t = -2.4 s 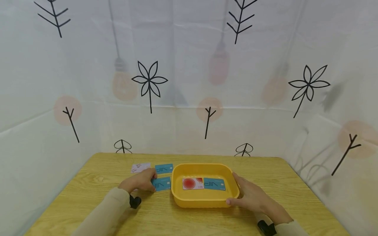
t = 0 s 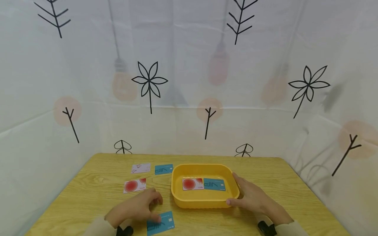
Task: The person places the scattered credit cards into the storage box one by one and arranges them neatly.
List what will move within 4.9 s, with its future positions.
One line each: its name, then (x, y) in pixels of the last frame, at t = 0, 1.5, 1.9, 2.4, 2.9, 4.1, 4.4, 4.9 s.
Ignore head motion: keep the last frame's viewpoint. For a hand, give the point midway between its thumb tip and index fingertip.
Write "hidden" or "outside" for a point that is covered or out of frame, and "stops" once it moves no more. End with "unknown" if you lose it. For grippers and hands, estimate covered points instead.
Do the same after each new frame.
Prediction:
teal VIP card: (161, 224) (162, 215) (162, 213) (162, 211) (160, 211) (158, 208) (157, 208) (154, 201)
left hand: (167, 213) (167, 220) (165, 215) (164, 214) (163, 211) (160, 204) (159, 204) (157, 197)

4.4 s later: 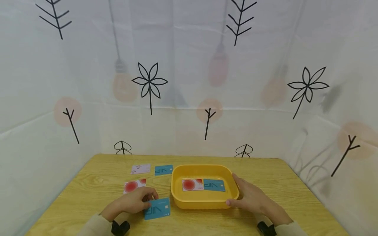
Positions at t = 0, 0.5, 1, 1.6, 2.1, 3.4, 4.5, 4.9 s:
teal VIP card: (157, 208) (154, 202) (151, 189) (158, 173) (173, 174) (206, 188) (215, 192) (215, 193)
left hand: (159, 204) (157, 198) (153, 185) (159, 171) (174, 170) (209, 184) (217, 190) (217, 191)

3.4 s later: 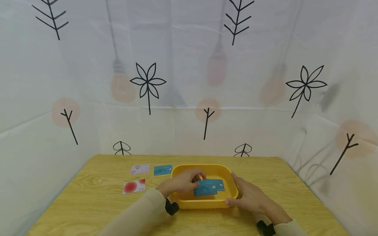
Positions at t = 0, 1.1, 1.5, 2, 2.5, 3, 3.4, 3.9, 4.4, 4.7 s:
teal VIP card: (206, 187) (214, 192) (214, 192) (217, 194) stops
left hand: (208, 183) (216, 190) (216, 191) (217, 193) (218, 193) (218, 192) (213, 189) (202, 187) (191, 189) (182, 188)

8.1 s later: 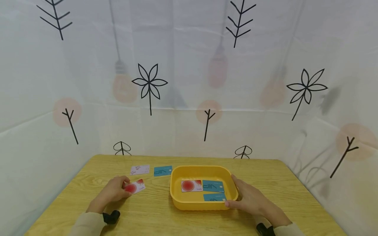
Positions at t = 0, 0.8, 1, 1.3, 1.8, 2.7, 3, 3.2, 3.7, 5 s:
red and white card: (135, 187) (134, 186) (134, 186) (135, 187) (136, 187) (139, 187) (141, 187) (143, 186) (148, 186) (167, 172)
left hand: (135, 190) (134, 191) (136, 191) (135, 190) (134, 188) (138, 186) (141, 185) (143, 186) (148, 184) (168, 172)

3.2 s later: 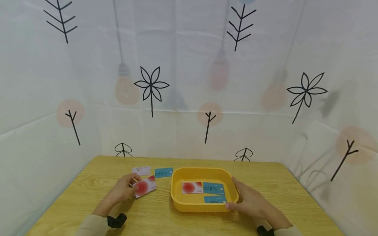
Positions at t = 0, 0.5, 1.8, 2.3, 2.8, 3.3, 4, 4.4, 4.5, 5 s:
red and white card: (144, 187) (149, 187) (169, 173) (180, 176) (187, 183) (192, 189) (193, 193) stops
left hand: (143, 187) (149, 185) (169, 173) (179, 176) (188, 181) (193, 187) (195, 190) stops

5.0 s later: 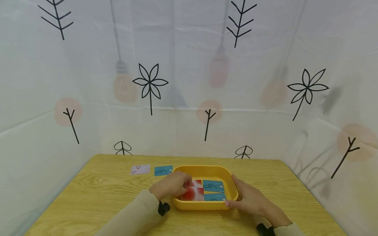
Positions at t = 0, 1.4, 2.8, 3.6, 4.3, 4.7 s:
left hand: (194, 190) (194, 193) (195, 192) (195, 179) (175, 175) (171, 175)

